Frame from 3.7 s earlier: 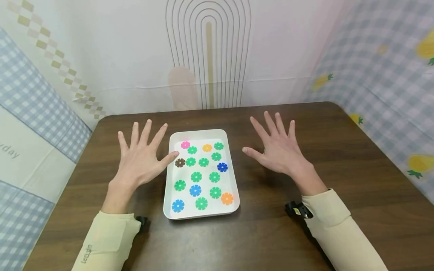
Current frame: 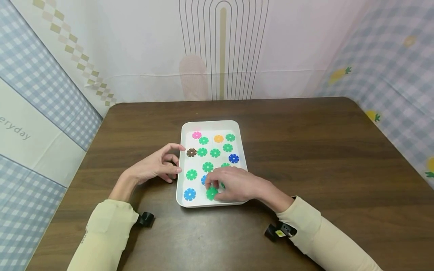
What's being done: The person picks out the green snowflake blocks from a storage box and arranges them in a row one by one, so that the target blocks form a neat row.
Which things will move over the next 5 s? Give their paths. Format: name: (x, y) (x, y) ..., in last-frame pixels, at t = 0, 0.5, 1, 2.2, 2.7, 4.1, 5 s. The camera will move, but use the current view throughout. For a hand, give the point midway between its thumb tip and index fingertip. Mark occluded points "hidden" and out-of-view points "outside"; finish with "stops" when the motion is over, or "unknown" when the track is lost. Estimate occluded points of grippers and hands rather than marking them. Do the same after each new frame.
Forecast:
green snowflake block: (212, 193) (211, 195) (211, 196) (209, 191) (212, 177) (243, 139) (247, 148)
right hand: (213, 194) (211, 196) (211, 197) (211, 189) (215, 177) (247, 139) (250, 147)

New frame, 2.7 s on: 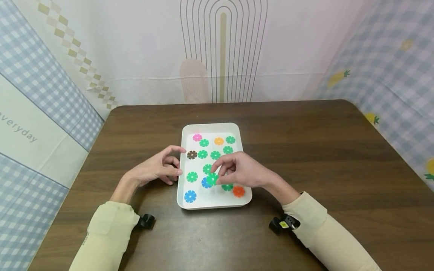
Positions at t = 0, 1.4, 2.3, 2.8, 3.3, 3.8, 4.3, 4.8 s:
green snowflake block: (212, 179) (243, 141) (247, 150) (247, 152) stops
right hand: (216, 179) (247, 141) (250, 149) (250, 152) (250, 151) (251, 152) (250, 148) (236, 153)

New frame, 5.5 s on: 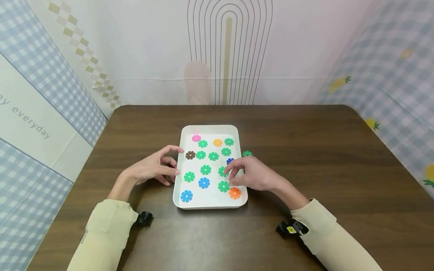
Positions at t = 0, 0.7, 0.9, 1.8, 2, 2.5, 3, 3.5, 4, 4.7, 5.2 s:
green snowflake block: (224, 186) (224, 186) (223, 185) (225, 182) (225, 182) (225, 181) (225, 179) (225, 175) (226, 171) (232, 162) (237, 158)
right hand: (228, 180) (226, 183) (225, 184) (226, 183) (227, 182) (226, 180) (226, 176) (227, 173) (229, 169) (234, 161) (240, 156)

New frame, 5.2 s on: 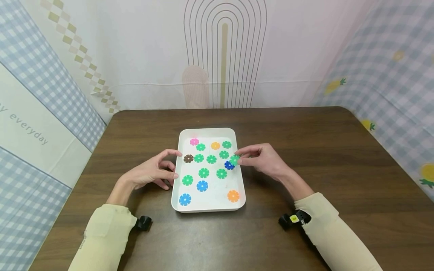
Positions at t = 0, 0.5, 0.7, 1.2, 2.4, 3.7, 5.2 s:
green snowflake block: (235, 160) (240, 156) (243, 155) (255, 152) (258, 156) hidden (256, 158)
right hand: (238, 159) (243, 155) (246, 153) (258, 151) (262, 156) (233, 164) (224, 172)

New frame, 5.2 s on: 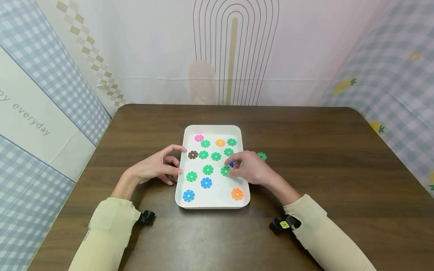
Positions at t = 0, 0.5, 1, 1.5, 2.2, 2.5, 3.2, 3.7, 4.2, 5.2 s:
green snowflake block: (226, 171) (226, 171) (226, 171) (229, 172) (227, 173) (228, 172) (235, 158) (252, 150) (269, 150) (275, 154)
right hand: (228, 170) (227, 171) (228, 172) (230, 173) (228, 173) (229, 172) (237, 158) (255, 149) (272, 150) (277, 154)

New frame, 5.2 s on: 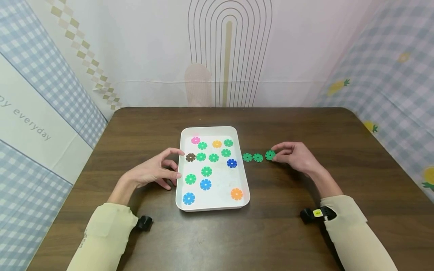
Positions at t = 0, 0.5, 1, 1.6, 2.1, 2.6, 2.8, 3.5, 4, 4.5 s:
right hand: (273, 155) (273, 156) (273, 156) (274, 156) (274, 156) (268, 148) (257, 147) (216, 160) (208, 166) (208, 168)

